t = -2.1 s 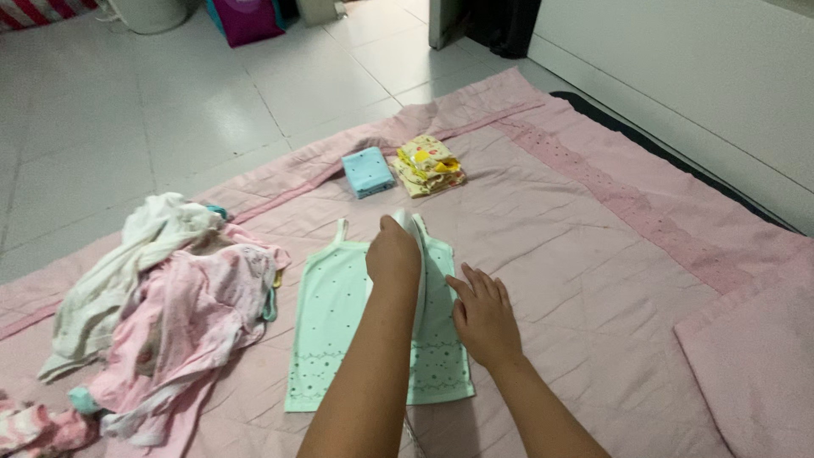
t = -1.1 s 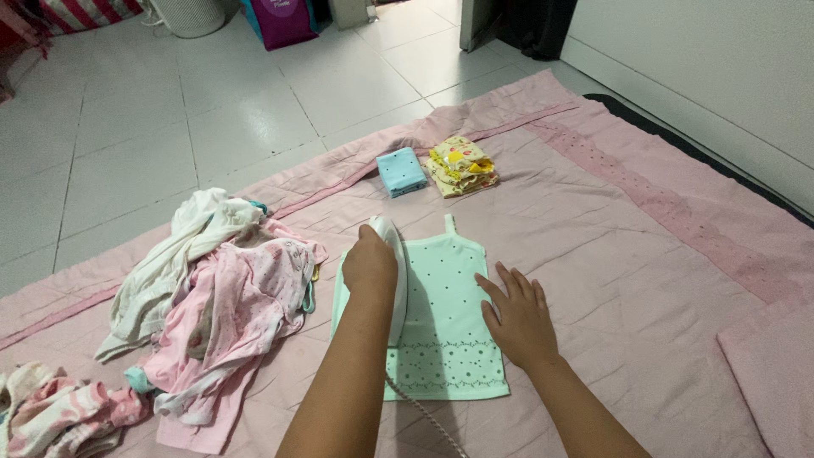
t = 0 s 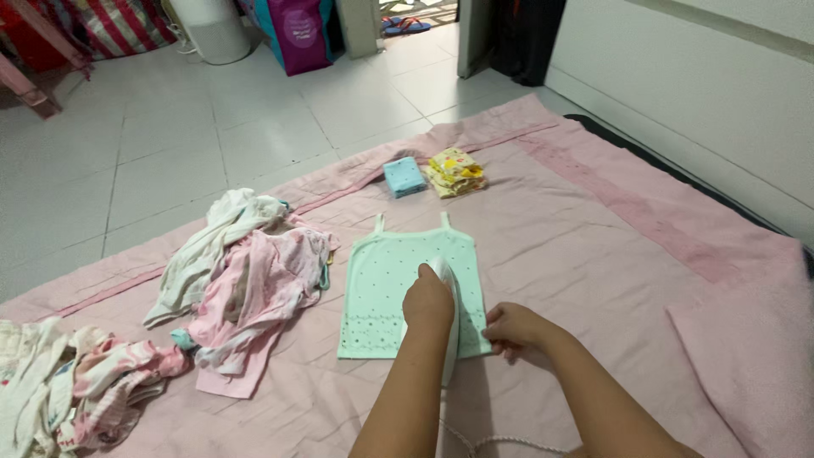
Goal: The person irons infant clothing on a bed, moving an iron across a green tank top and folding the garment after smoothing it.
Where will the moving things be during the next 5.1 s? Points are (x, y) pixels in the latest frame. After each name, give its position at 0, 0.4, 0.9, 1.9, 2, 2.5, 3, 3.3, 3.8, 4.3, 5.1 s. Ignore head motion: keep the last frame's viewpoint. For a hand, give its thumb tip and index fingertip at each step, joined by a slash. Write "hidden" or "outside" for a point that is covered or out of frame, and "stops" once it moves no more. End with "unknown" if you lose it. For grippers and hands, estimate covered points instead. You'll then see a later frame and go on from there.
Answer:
white electric iron: (440, 321) (452, 333) (477, 314) (547, 246) (556, 241) (565, 236) stops
mint green infant tank top: (412, 291) (412, 291) (412, 291) (412, 291) (412, 291) (412, 291) (412, 279) (409, 234) (435, 254) (417, 270) (415, 263)
left hand: (445, 283)/(430, 282) (454, 294)/(438, 290) (470, 276)/(458, 276) (461, 260)/(465, 247) (432, 275)/(438, 263) (491, 314)/(463, 300) (447, 291)/(436, 287) (392, 200)/(389, 196) (355, 178)/(358, 190) (362, 211)/(360, 218) (392, 251)/(372, 229)
right hand: (485, 334)/(486, 326) (494, 352)/(498, 359) (523, 287)/(519, 283) (554, 235)/(561, 204) (564, 235)/(568, 204) (477, 252)/(479, 241) (481, 247)/(472, 244) (478, 209)/(482, 206) (477, 179)/(483, 186) (459, 215)/(467, 219) (440, 255)/(453, 230)

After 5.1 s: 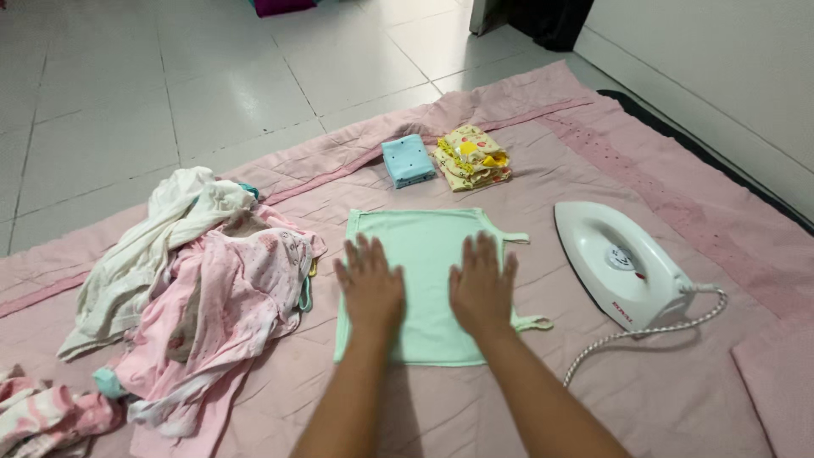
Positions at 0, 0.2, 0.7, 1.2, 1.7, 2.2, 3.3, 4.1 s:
white electric iron: (621, 263) (621, 263) (621, 263) (621, 263) (597, 263) (596, 254) (543, 292) (542, 291)
left hand: (397, 265)/(373, 235) (432, 296)/(413, 261) (392, 334)/(358, 295) (376, 329)/(348, 295) (373, 318)/(347, 288) (370, 332)/(354, 292) (367, 333)/(349, 292) (452, 345)/(426, 304)
right hand: (455, 270)/(472, 239) (445, 296)/(452, 261) (487, 332)/(489, 289) (612, 257)/(609, 221) (597, 257)/(618, 221) (596, 222)/(639, 197) (537, 262)/(544, 226) (530, 248)/(537, 219)

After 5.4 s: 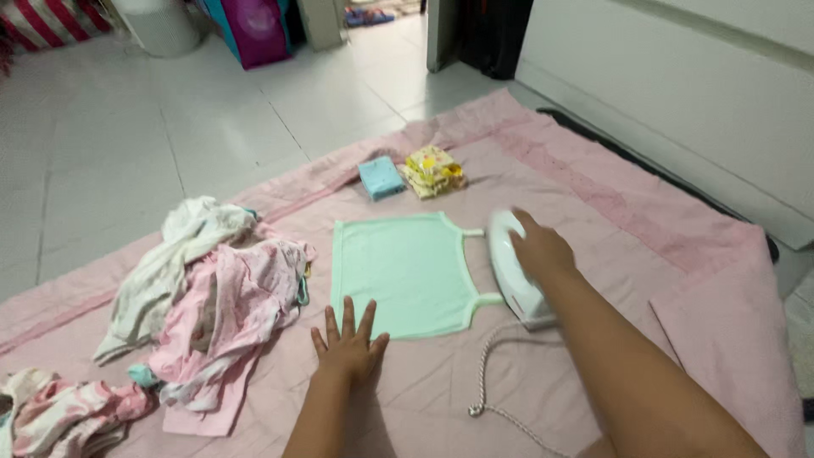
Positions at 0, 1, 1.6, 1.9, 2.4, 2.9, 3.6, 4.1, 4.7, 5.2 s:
white electric iron: (521, 267) (455, 254) (458, 281) (461, 292) (455, 262) (457, 272) (463, 293) (456, 303) (441, 258) (441, 264)
right hand: (510, 234)/(515, 208) (443, 221)/(448, 199) (448, 249)/(453, 223) (450, 260)/(456, 234) (444, 229)/(449, 207) (448, 242)/(451, 220) (455, 259)/(461, 236) (445, 268)/(453, 244) (429, 225)/(435, 204) (431, 231)/(434, 210)

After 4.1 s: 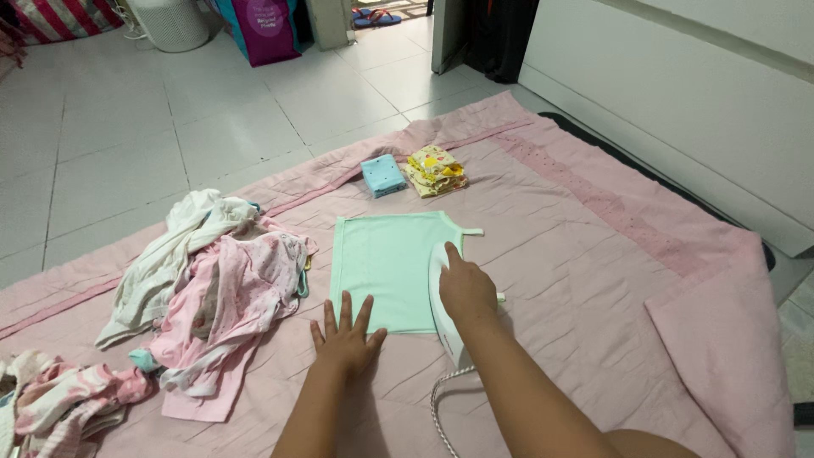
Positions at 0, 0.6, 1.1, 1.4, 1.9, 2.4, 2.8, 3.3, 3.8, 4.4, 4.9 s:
white electric iron: (453, 304) (440, 259) (440, 265) (439, 294) (430, 269) (423, 269) (422, 292) (419, 269) (413, 263) (391, 291) (398, 269)
left hand: (384, 332)/(369, 298) (379, 341)/(365, 304) (378, 339)/(365, 300) (381, 341)/(367, 302) (380, 342)/(365, 302) (380, 339)/(365, 300) (370, 330)/(353, 298) (361, 312)/(341, 279) (364, 308)/(334, 272) (381, 257)/(363, 255) (396, 262)/(394, 213)
right hand: (443, 269)/(451, 246) (428, 226)/(435, 205) (430, 232)/(434, 211) (428, 260)/(434, 237) (420, 236)/(426, 213) (414, 236)/(418, 216) (413, 261)/(418, 236) (410, 235)/(415, 214) (402, 232)/(408, 210) (392, 254)/(396, 232) (444, 289)/(442, 259)

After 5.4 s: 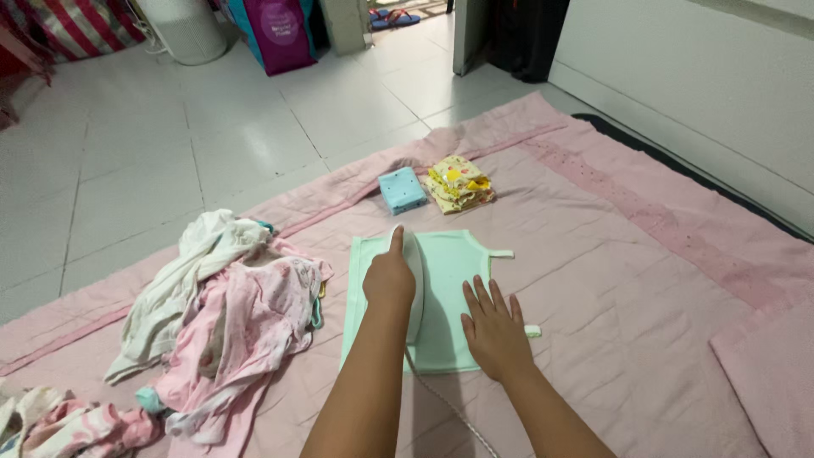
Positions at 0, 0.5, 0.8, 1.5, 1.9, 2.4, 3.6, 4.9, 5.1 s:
white electric iron: (401, 284) (388, 283) (387, 280) (384, 289) (371, 298) (362, 340) (457, 355) (400, 314) (412, 303)
left hand: (393, 268)/(397, 227) (380, 267)/(379, 224) (379, 264)/(376, 223) (375, 264)/(368, 231) (361, 277)/(358, 238) (351, 340)/(373, 282) (452, 351)/(464, 290) (392, 308)/(398, 253) (407, 296)/(413, 243)
right hand: (465, 317)/(467, 284) (463, 317)/(466, 284) (464, 318)/(468, 285) (465, 319)/(469, 286) (467, 319)/(471, 287) (470, 322)/(475, 287) (518, 333)/(526, 332) (490, 290)/(500, 297) (487, 290)/(497, 299)

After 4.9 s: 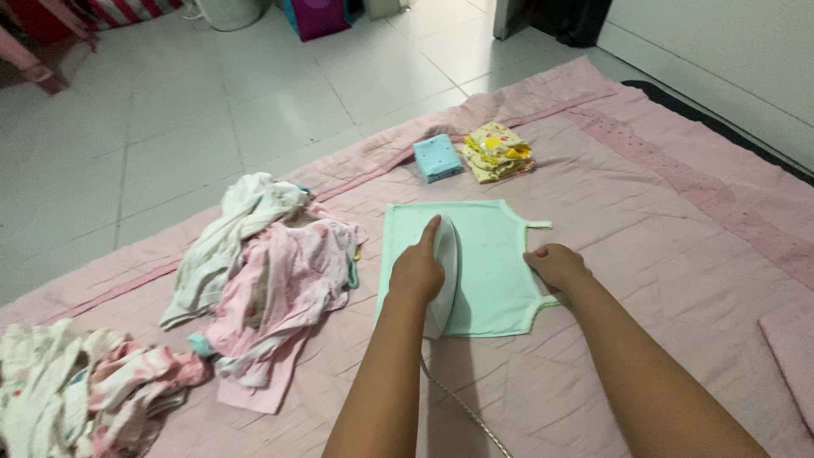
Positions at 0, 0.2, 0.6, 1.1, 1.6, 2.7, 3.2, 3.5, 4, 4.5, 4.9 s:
white electric iron: (435, 276) (448, 266) (476, 285) (480, 284) (497, 316) (451, 249) (401, 281) (409, 305) (481, 319) (501, 301) (499, 267)
left hand: (428, 270)/(435, 216) (442, 258)/(451, 207) (466, 277)/(480, 224) (470, 276)/(491, 223) (491, 309)/(503, 250) (444, 234)/(452, 188) (392, 269)/(398, 219) (399, 294)/(408, 239) (472, 309)/(480, 253) (494, 291)/(500, 235) (494, 257)/(497, 208)
right hand: (525, 258)/(534, 266) (522, 258)/(531, 268) (535, 258)/(541, 268) (531, 286)/(545, 280) (567, 298)/(574, 297) (526, 282)/(526, 251) (526, 291)/(515, 263) (516, 314)/(524, 267) (555, 298)/(553, 270) (566, 284)/(562, 263) (545, 269)/(542, 243)

